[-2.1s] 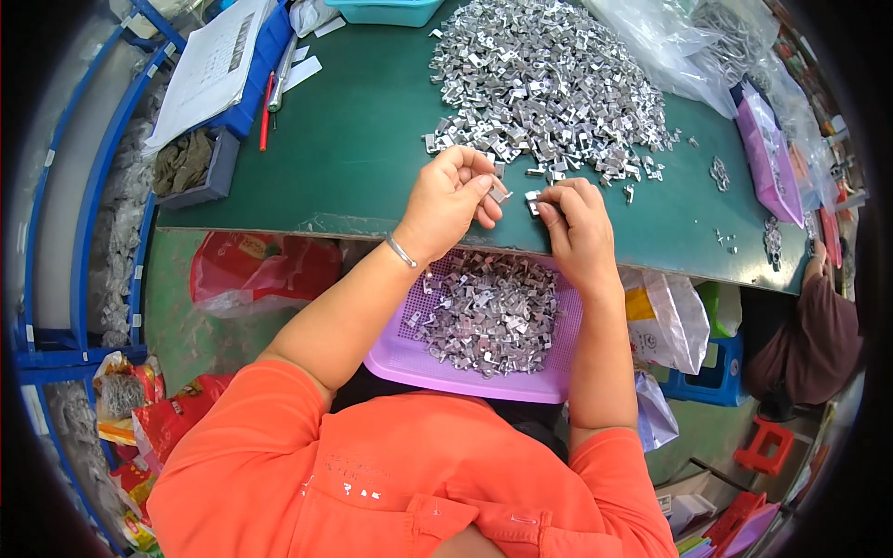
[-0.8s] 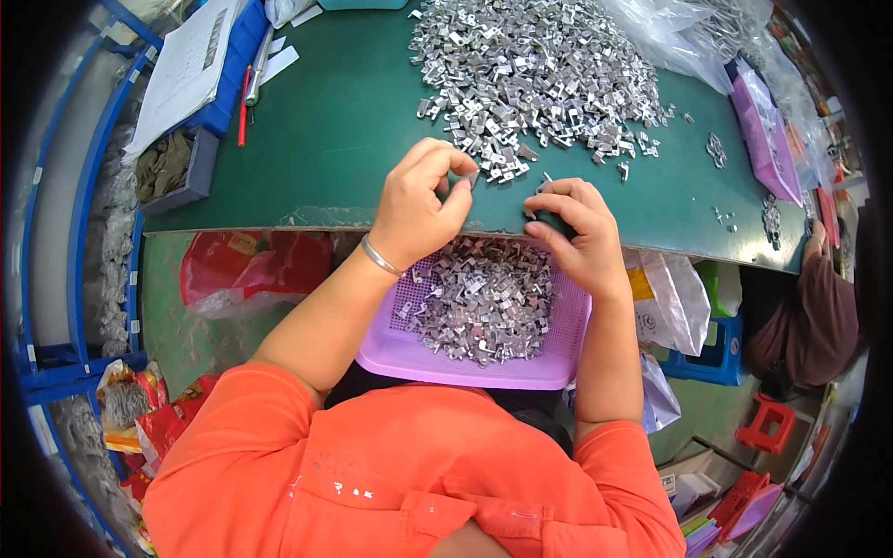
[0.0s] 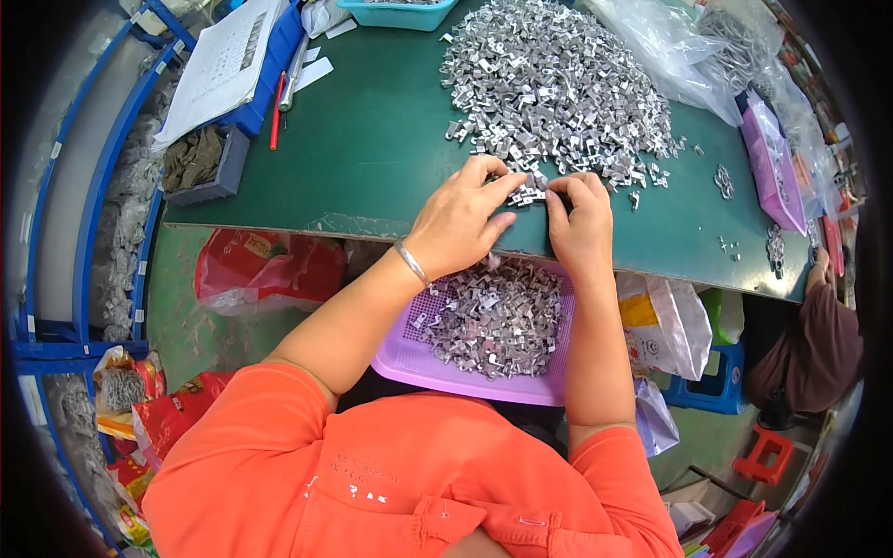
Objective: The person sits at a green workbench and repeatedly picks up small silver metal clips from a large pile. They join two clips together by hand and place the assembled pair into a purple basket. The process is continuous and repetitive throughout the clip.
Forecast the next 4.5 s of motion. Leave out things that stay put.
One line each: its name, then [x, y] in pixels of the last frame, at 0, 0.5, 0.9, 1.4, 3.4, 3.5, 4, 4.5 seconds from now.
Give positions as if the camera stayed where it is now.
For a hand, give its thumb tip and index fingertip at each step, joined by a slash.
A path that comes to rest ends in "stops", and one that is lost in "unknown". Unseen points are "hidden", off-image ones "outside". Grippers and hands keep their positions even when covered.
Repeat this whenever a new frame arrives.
left hand: [503, 209]/[519, 182] [488, 186]/[494, 181] [475, 177]/[488, 175] [490, 206]/[491, 197] [513, 239]/[519, 216] [516, 234]/[518, 211] [515, 221]/[516, 194] [505, 236]/[508, 222]
right hand: [555, 196]/[554, 183] [547, 211]/[550, 199] [533, 212]/[533, 194] [569, 220]/[565, 223] [544, 224]/[548, 212] [534, 219]/[542, 207] [543, 217]/[550, 204] [533, 217]/[530, 206]

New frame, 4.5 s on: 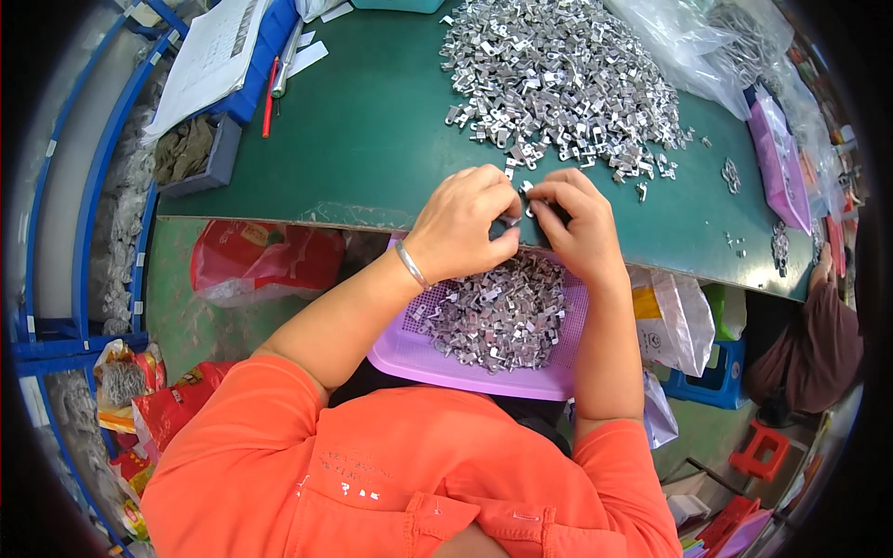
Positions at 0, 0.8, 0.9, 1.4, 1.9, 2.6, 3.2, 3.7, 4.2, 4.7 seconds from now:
purple basket of metal clips: [484, 315] [484, 315] [484, 315] [484, 315] [484, 315] [507, 305] [506, 318] stops
left hand: [508, 226]/[511, 211] [510, 210]/[507, 193] [511, 215]/[510, 204] [513, 217]/[520, 205] [477, 195]/[480, 166] [440, 274]/[405, 275] [431, 273]/[405, 270] [485, 179]/[505, 159] [513, 239]/[515, 229] [509, 247]/[512, 234]
right hand: [537, 207]/[534, 195] [557, 193]/[559, 177] [559, 197]/[560, 184] [540, 225]/[543, 206] [494, 158]/[486, 125] [610, 307]/[614, 313] [609, 341]/[623, 329] [561, 208]/[557, 178] [546, 234]/[549, 219] [538, 254]/[541, 234]

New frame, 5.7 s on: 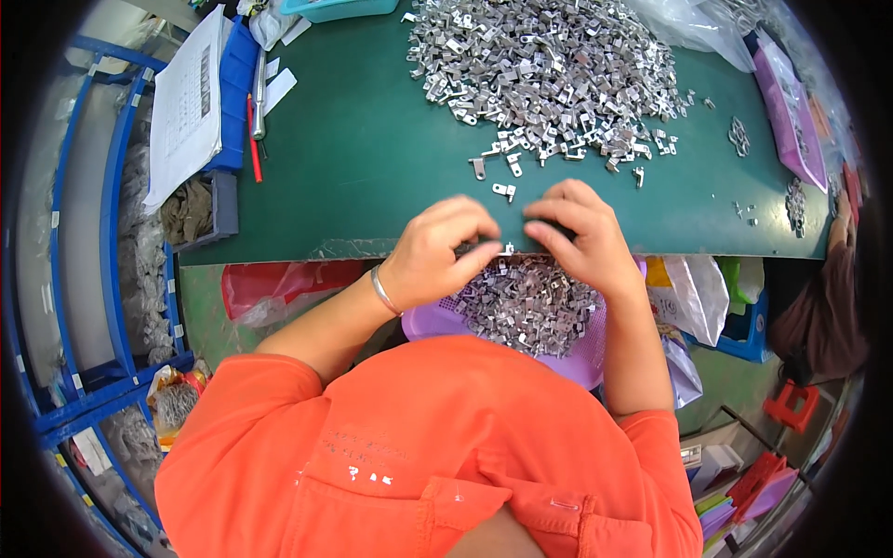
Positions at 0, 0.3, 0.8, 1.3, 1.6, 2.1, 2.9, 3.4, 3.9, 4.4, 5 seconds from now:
small silver metal clip: hidden hidden hidden [543, 210] [590, 218] [556, 218] hidden hidden hidden hidden hidden
small silver metal clip: hidden hidden hidden [537, 193] [551, 212] [521, 221] hidden hidden hidden hidden hidden
left hand: [487, 236]/[489, 219] [490, 185]/[487, 170] [502, 195]/[508, 176] [519, 244]/[532, 230] [534, 203]/[543, 194] [511, 211]/[514, 196] [491, 204]/[500, 190] [518, 244]/[524, 235] [536, 236]/[532, 227] [542, 195]/[540, 180] [520, 223]/[513, 206]
right hand: [528, 227]/[532, 209] [520, 214]/[526, 205] [532, 196]/[521, 174] [557, 216]/[560, 199] [598, 206]/[588, 206] [556, 227]/[561, 214] [606, 214]/[602, 188] [576, 239]/[579, 228] [572, 221]/[574, 204] [571, 238]/[566, 224] [555, 187]/[559, 167]

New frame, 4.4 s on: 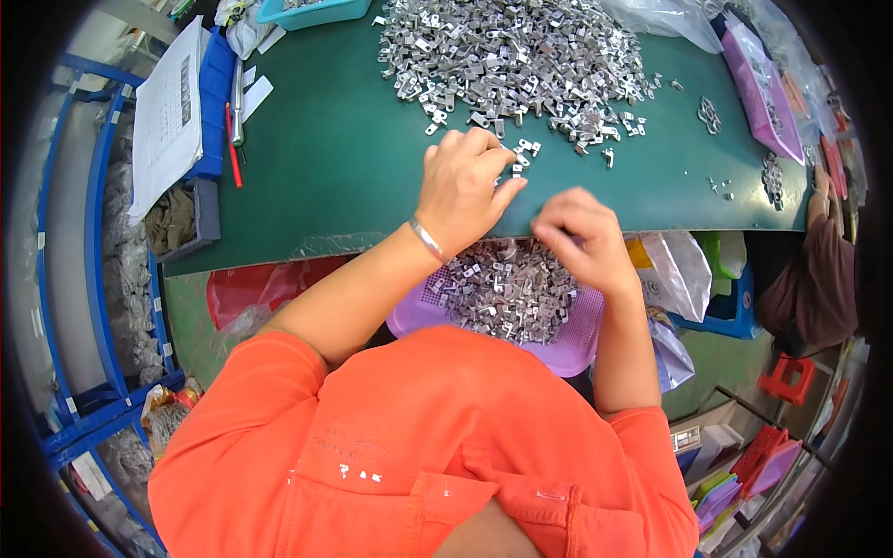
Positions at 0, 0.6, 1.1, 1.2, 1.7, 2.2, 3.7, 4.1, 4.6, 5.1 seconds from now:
left hand: [513, 183]/[510, 169] [493, 211]/[484, 194] [463, 200]/[463, 193] [465, 208]/[465, 200] [482, 185]/[483, 175] [422, 153]/[423, 123] [467, 236]/[477, 221] [490, 233]/[487, 223] [493, 251]/[488, 245] [490, 239]/[484, 238]
right hand: [545, 222]/[538, 209] [525, 174]/[528, 155] [495, 202]/[501, 185] [492, 196]/[499, 182] [512, 178]/[506, 166] [464, 205]/[466, 186] [530, 239]/[525, 223] [542, 233]/[539, 221] [548, 294]/[553, 282] [581, 414]/[559, 421]

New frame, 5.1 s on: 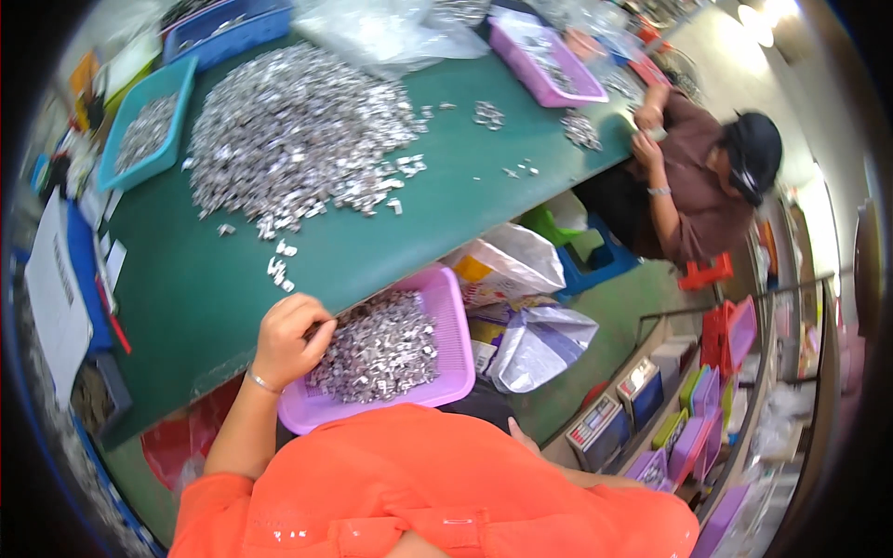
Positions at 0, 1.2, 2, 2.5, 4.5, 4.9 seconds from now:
left hand: [329, 322]/[323, 323] [273, 300]/[263, 255] [310, 307]/[302, 287] [331, 324]/[322, 304] [312, 308]/[295, 286] [316, 327]/[321, 322]
right hand: [512, 417]/[502, 433] [317, 274]/[289, 258] [335, 287]/[323, 277] [379, 222]/[382, 193] [343, 278]/[337, 268] [337, 264]/[333, 255]

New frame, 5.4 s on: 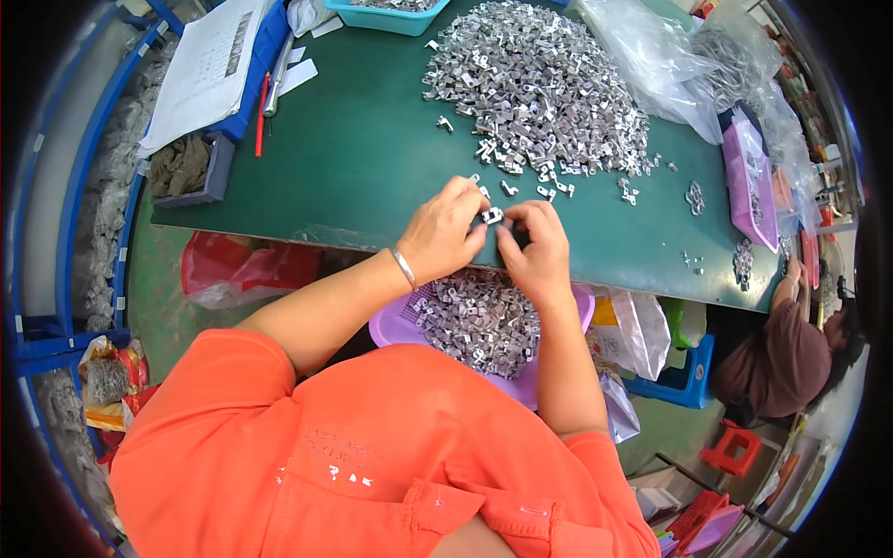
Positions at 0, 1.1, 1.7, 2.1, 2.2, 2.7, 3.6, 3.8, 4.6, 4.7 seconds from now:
left hand: [479, 225]/[487, 208] [485, 234]/[480, 207] [485, 193]/[491, 157] [466, 228]/[479, 208] [464, 230]/[474, 213] [485, 254]/[495, 237] [476, 234]/[483, 218] [475, 240]/[481, 232] [489, 252]/[497, 242] [501, 226]/[511, 209]
right hand: [510, 232]/[511, 216] [526, 227]/[535, 222] [528, 185]/[536, 160] [562, 229]/[566, 205] [559, 235]/[566, 218] [536, 242]/[544, 229] [524, 250]/[525, 241] [500, 237]/[509, 225] [531, 250]/[534, 238] [529, 225]/[542, 209]

